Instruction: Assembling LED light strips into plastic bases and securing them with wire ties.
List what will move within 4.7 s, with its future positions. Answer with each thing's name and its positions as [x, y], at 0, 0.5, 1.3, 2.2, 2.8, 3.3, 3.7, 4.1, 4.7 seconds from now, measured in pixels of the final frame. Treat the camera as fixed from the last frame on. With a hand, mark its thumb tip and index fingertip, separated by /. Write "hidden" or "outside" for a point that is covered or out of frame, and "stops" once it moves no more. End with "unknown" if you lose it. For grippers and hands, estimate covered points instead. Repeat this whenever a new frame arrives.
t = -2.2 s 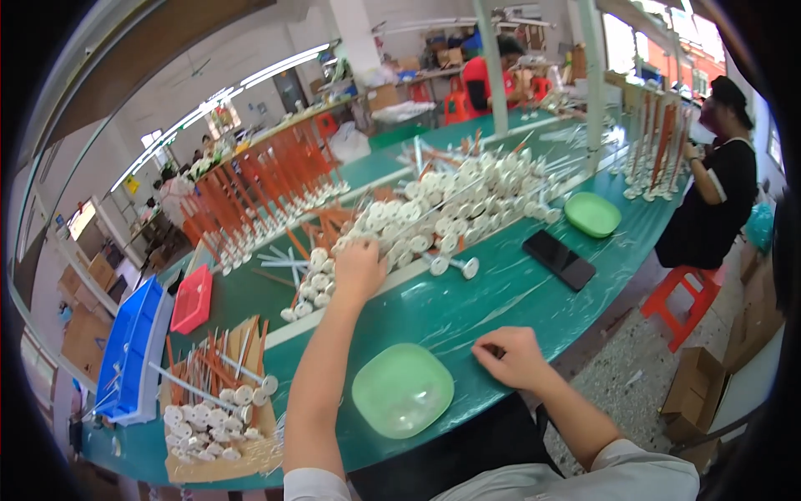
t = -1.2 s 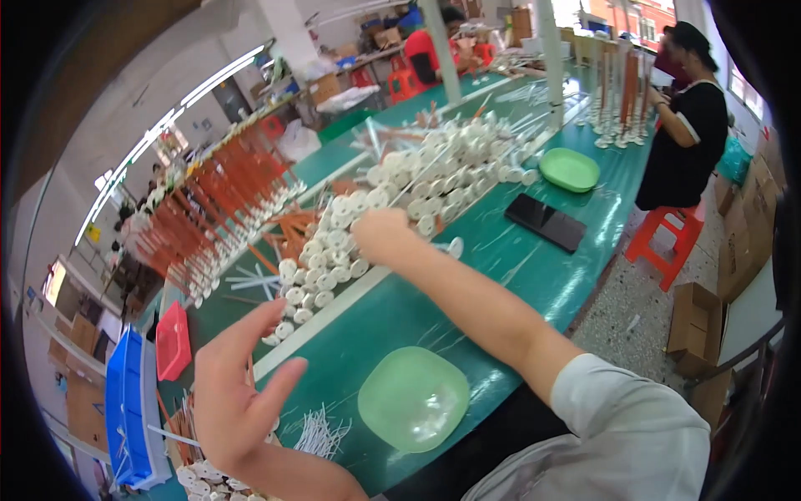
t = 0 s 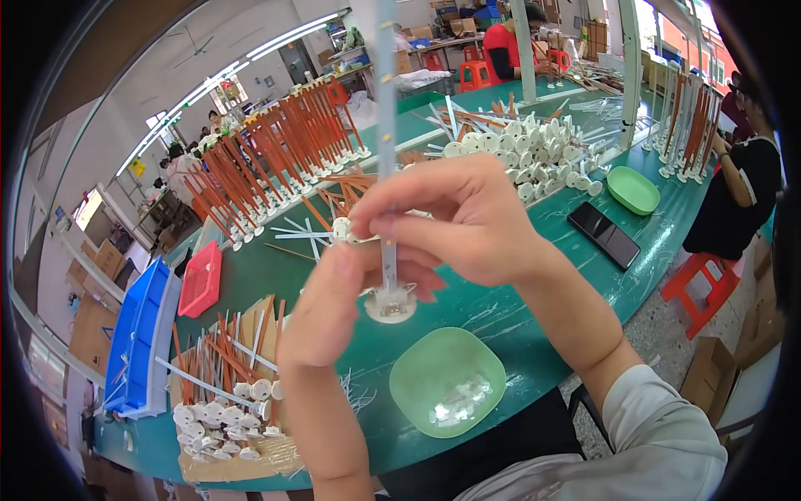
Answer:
LED strip with round white base: [387, 157] [240, 168] [271, 181] [270, 190] hidden hidden hidden [204, 217] [250, 227]
left hand: [350, 239]/[421, 260] [226, 251]/[349, 239] [255, 239]/[349, 252] [227, 261]/[331, 258] [256, 206]/[273, 178] [188, 223]/[207, 208] [183, 215]/[198, 188] [221, 227]/[249, 222] [263, 239]/[292, 219]
right hand: [386, 237]/[361, 222] [374, 292]/[369, 290] [372, 275]/[356, 270] [372, 297]/[356, 288] [389, 239]/[377, 222] [427, 383]/[409, 376] [419, 381]/[415, 376] [363, 344]/[322, 341] [332, 270]/[327, 261]

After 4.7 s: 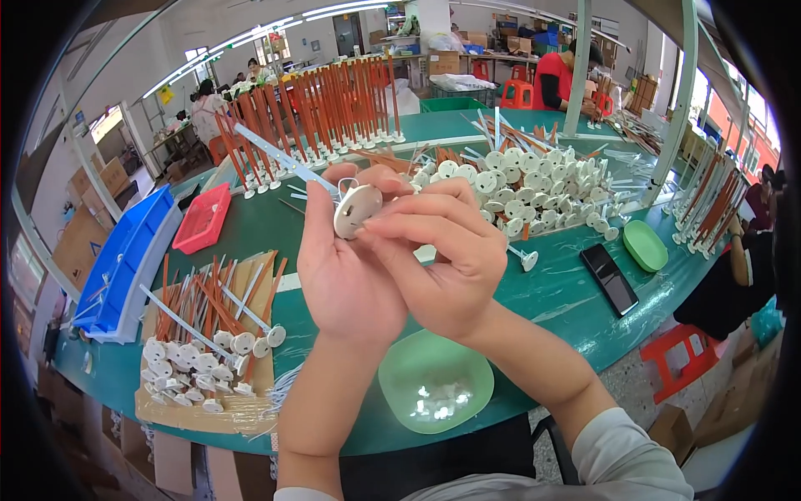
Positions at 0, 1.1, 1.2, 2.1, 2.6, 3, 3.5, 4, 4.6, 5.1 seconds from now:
LED strip with round white base: [300, 170] [285, 157] [261, 150] [299, 150] [297, 146] [310, 146] hidden hidden hidden hidden
LED strip with round white base: hidden hidden hidden hidden hidden hidden hidden hidden [340, 189] [345, 163]
left hand: [307, 188]/[349, 175] [315, 179]/[355, 155] [329, 174]/[357, 153] [331, 180]/[369, 163] [343, 172]/[382, 158] [342, 175]/[387, 164] [216, 282]/[202, 270] [239, 298]/[218, 298] [355, 211]/[340, 200] [318, 165]/[321, 157]
right hand: [372, 238]/[374, 228] [380, 235]/[378, 222] [387, 228]/[383, 218] [384, 230]/[381, 220] [392, 218]/[389, 209] [387, 223]/[384, 213] [538, 150]/[533, 148] [607, 137]/[598, 138] [662, 163]/[648, 159] [521, 161]/[530, 171]

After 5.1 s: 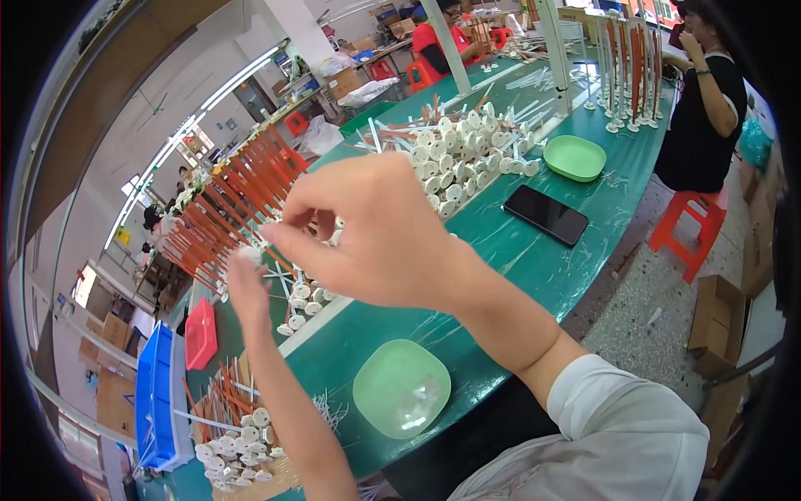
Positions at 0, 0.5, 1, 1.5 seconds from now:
LED strip with round white base: [260, 247] [245, 226] [216, 319] [207, 270]
left hand: [240, 262]/[242, 252] [170, 315]/[180, 272] [233, 322]/[219, 281] [276, 317]/[248, 281]
right hand: [280, 232]/[300, 228] [259, 308]/[264, 291] [252, 334]/[213, 321] [269, 323]/[255, 314]

